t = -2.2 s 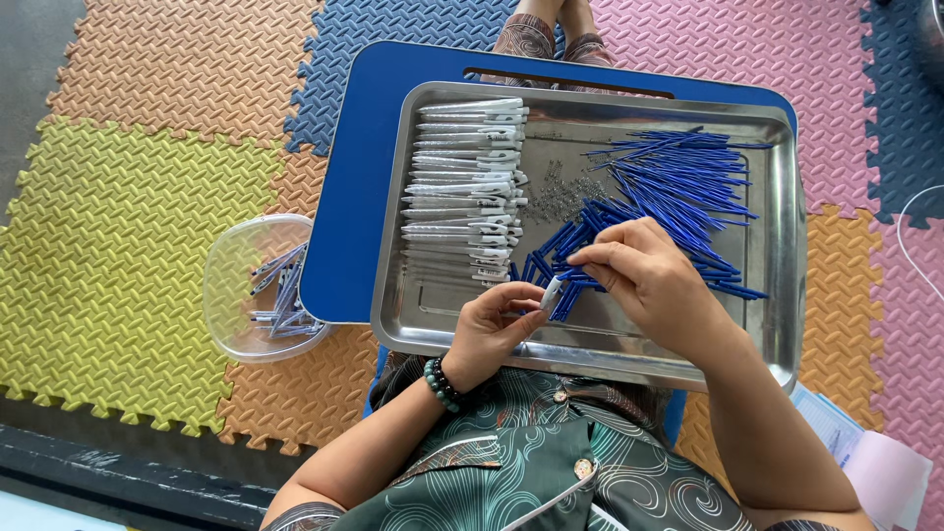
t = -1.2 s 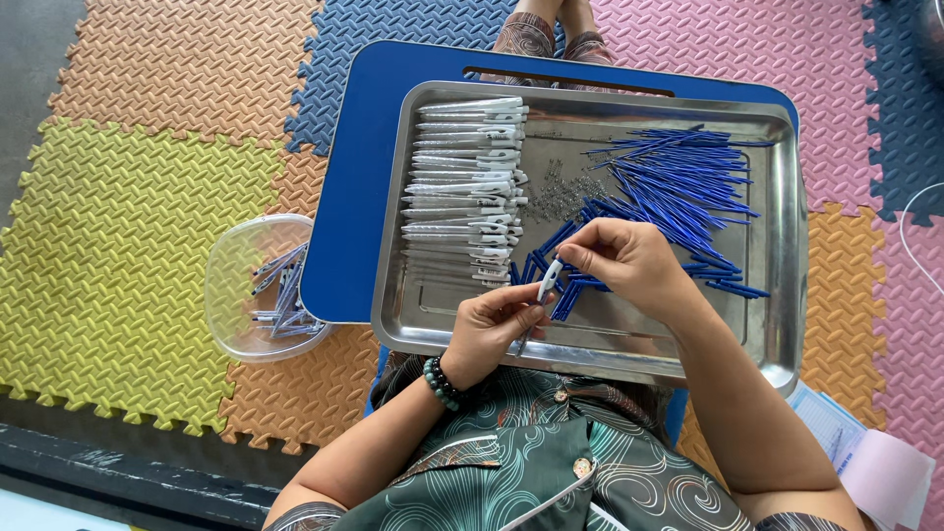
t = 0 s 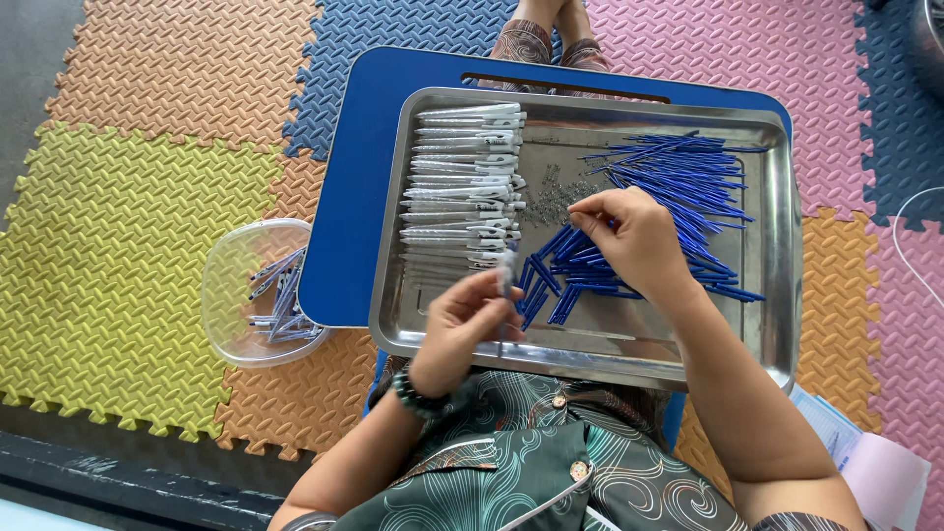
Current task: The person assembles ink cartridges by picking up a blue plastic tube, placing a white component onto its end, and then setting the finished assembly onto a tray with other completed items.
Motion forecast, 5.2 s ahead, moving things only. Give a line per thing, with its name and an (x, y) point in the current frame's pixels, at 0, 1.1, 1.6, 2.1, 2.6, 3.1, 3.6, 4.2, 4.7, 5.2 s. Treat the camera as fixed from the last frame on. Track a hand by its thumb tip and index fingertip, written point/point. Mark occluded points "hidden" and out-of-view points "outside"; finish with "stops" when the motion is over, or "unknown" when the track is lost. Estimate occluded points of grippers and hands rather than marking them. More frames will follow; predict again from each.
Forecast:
white pen barrel: hidden (468, 300) (471, 302) (475, 284) (516, 288) (525, 290) (526, 295) stops
thin blue ink refill: hidden hidden hidden hidden hidden hidden hidden hidden (664, 209) (614, 261)
small metal spring: hidden hidden hidden (564, 210) (552, 235) (548, 260) hidden hidden hidden hidden
left hand: (506, 302)/(507, 273) (458, 292)/(461, 288) (458, 299)/(463, 299) (478, 293)/(484, 280) (518, 299)/(521, 287) (524, 305)/(525, 292) (525, 307)/(528, 294) (526, 314)/(529, 295) stops
right hand: (572, 215)/(574, 209) (549, 215)/(553, 211) (541, 221)/(545, 216) (568, 207)/(571, 213) (556, 225)/(560, 230) (554, 248)/(560, 250) (568, 264)/(559, 258) (690, 236)/(695, 235) (715, 214)/(737, 215) (667, 239)/(686, 233)

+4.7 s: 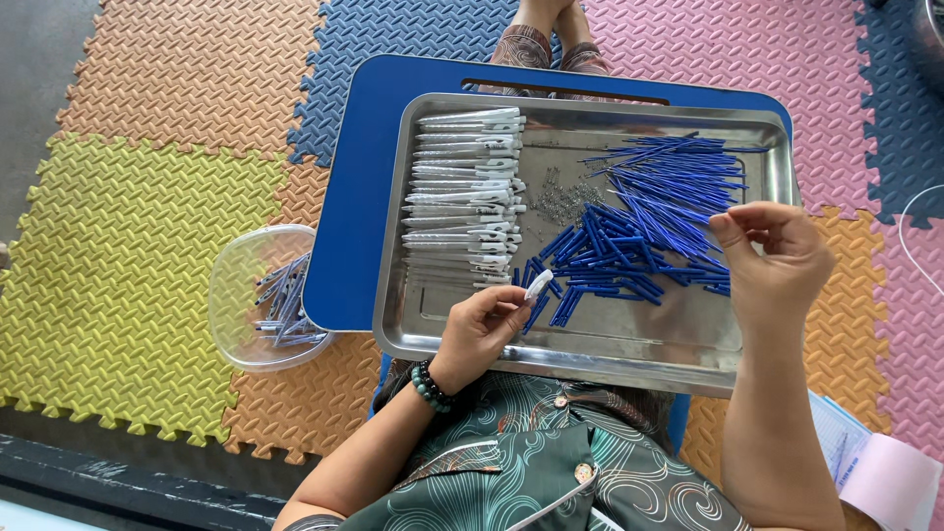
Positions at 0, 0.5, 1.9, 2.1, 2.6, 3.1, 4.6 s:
thin blue ink refill: (664, 208) (614, 260) hidden hidden hidden hidden hidden
right hand: (715, 213)/(737, 213) (666, 238)/(685, 232) (610, 249)/(609, 242) stops

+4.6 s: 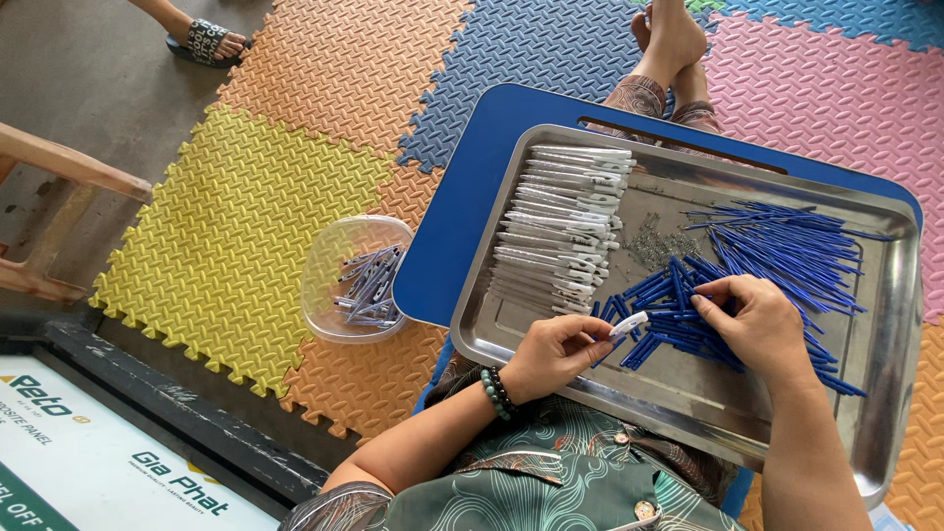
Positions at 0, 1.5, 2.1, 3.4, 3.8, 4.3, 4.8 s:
short blue plastic tube: hidden hidden hidden hidden hidden (697, 283) (663, 311)
right hand: (697, 303)/(696, 297) (696, 303)/(697, 298) (696, 303)/(697, 298) (696, 303)/(697, 297) (700, 300)/(699, 295) (711, 285)/(701, 282) (674, 312)/(677, 309)

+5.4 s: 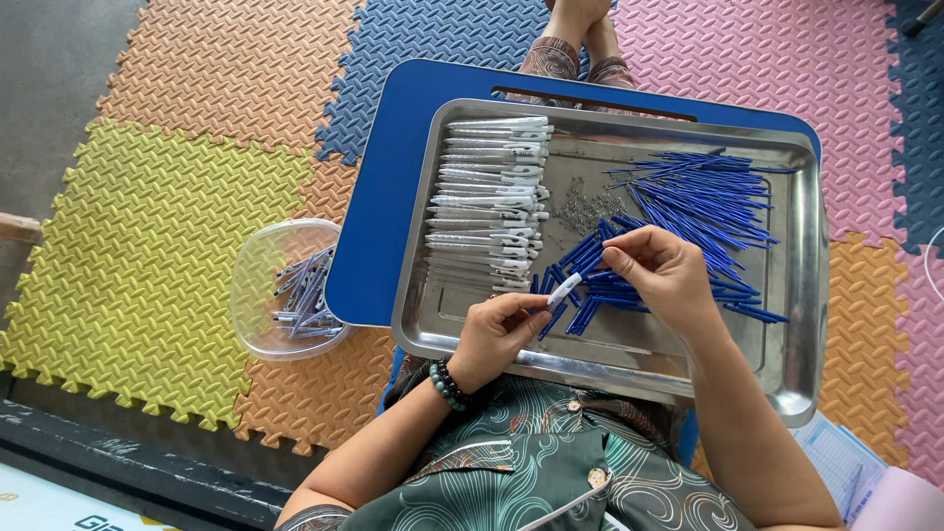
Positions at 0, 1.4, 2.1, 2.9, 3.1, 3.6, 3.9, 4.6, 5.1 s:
white pen barrel: hidden hidden hidden hidden hidden (522, 281) (553, 304) stops
small metal spring: hidden hidden hidden hidden (571, 229) (589, 262) (576, 273) hidden hidden
left hand: (550, 315)/(553, 298) (549, 314)/(553, 300) (546, 310)/(552, 292) (324, 251)/(319, 235) (436, 260)/(447, 253) (515, 286)/(525, 275) (545, 308)/(554, 295) (544, 311)/(555, 295) (547, 318)/(555, 291)
right hand: (600, 251)/(602, 243) (585, 275)/(578, 272) (596, 257)/(585, 246) (572, 245)/(580, 240) (578, 245)/(576, 236) (595, 265)/(602, 246) (583, 273)/(595, 259) (651, 258)/(649, 255) (721, 245)/(723, 244)

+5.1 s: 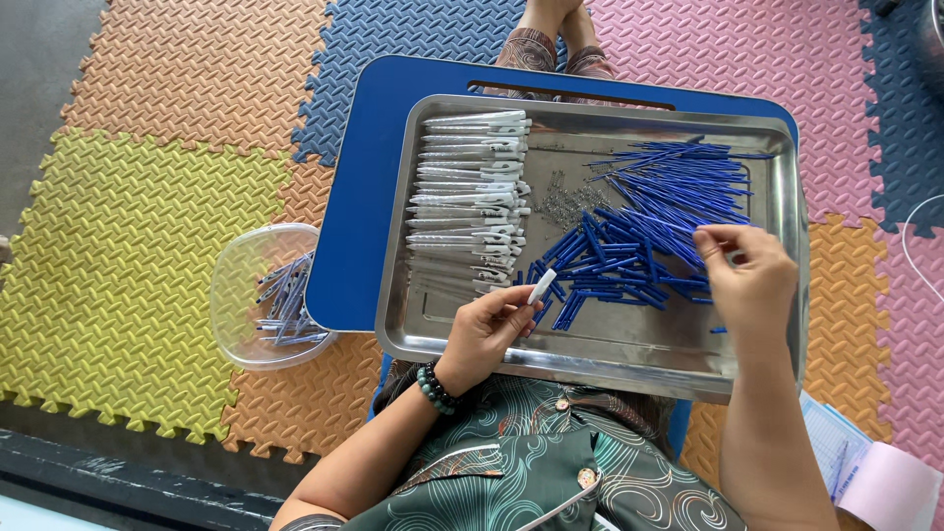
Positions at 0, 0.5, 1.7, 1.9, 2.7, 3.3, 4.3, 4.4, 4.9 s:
thin blue ink refill: (664, 223) (617, 264) hidden hidden hidden hidden hidden hidden hidden
right hand: (699, 234)/(701, 232) (670, 238)/(673, 240) (599, 275)/(594, 267) (594, 279)/(591, 271) (583, 253)/(578, 247) (586, 254)/(578, 250) (578, 268)/(568, 271) (568, 270)/(563, 278) (570, 267)/(567, 284)

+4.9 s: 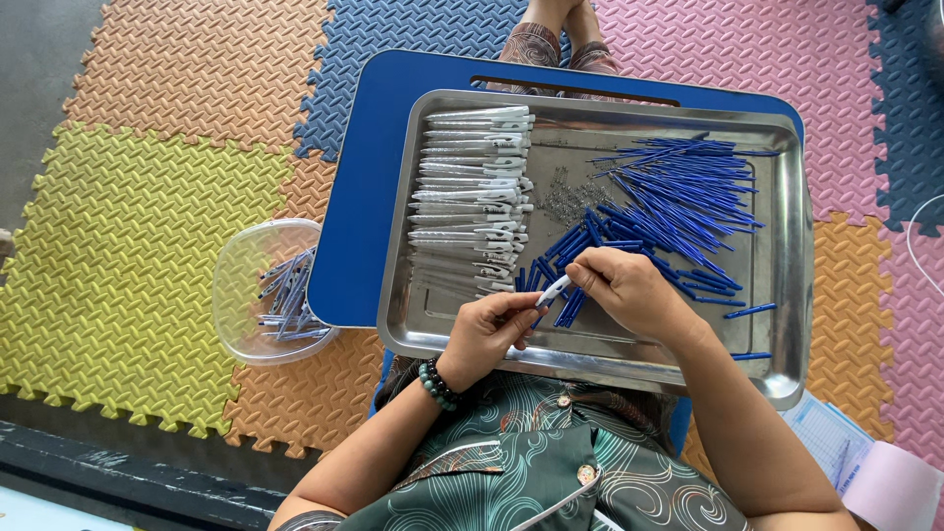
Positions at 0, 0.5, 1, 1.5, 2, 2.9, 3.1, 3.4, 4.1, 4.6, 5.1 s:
white pen barrel: (541, 302) (541, 303) (539, 298) (537, 305) (534, 305) (536, 307) (537, 307) (498, 290) (249, 310) stops
white pen barrel: hidden hidden hidden hidden hidden hidden hidden hidden hidden (472, 244) (496, 269)
left hand: (535, 315)/(541, 294) (536, 316)/(543, 295) (534, 311)/(541, 291) (538, 315)/(549, 301) (537, 318)/(547, 300) (536, 318)/(546, 304) (536, 319)/(545, 302) (494, 311)/(504, 295) (432, 253)/(442, 238) (455, 250)/(467, 237) (498, 283)/(503, 263)
right hand: (573, 263)/(570, 281) (573, 260)/(574, 292) (571, 251)/(582, 291) (561, 227)/(560, 236) (554, 226)/(555, 220) (553, 231)/(549, 223) (554, 231)/(548, 224) (553, 233)/(550, 226) (550, 229)/(552, 222) (549, 231)/(550, 225) (560, 222)/(562, 210)

